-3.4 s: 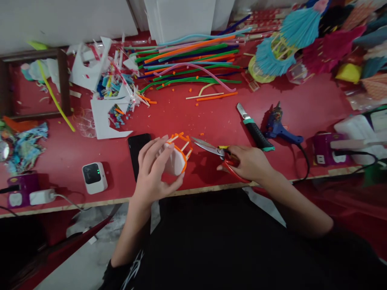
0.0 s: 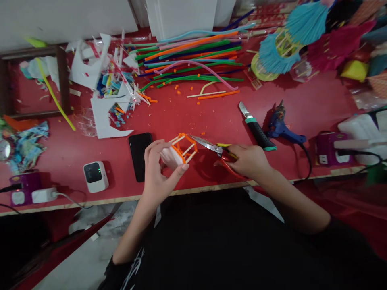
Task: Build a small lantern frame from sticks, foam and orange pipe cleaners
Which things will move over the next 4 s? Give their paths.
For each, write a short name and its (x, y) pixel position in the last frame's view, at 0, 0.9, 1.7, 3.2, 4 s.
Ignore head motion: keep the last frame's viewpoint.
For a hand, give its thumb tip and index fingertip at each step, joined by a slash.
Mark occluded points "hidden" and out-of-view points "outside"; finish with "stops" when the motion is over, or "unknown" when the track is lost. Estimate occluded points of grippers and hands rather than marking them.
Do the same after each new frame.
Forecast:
scissors with red and yellow handles: (219, 150) (221, 150) (223, 147) (219, 149) (237, 138)
left hand: (183, 165)/(171, 146) (183, 164)/(184, 148) (185, 167)/(179, 143) (169, 166)/(160, 136) (163, 148)/(169, 137)
right hand: (214, 159)/(226, 154) (217, 158)/(227, 150) (219, 156)/(226, 147) (215, 157)/(226, 153) (234, 151)/(236, 142)

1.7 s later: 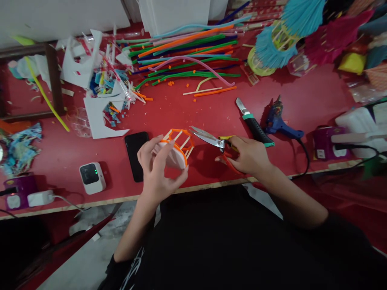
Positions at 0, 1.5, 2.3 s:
scissors with red and yellow handles: (221, 144) (216, 147) (234, 135)
left hand: (182, 166)/(175, 142) (165, 165)/(156, 135) (159, 147)/(166, 136)
right hand: (216, 154)/(223, 145) (213, 155)/(224, 151) (231, 148)/(233, 139)

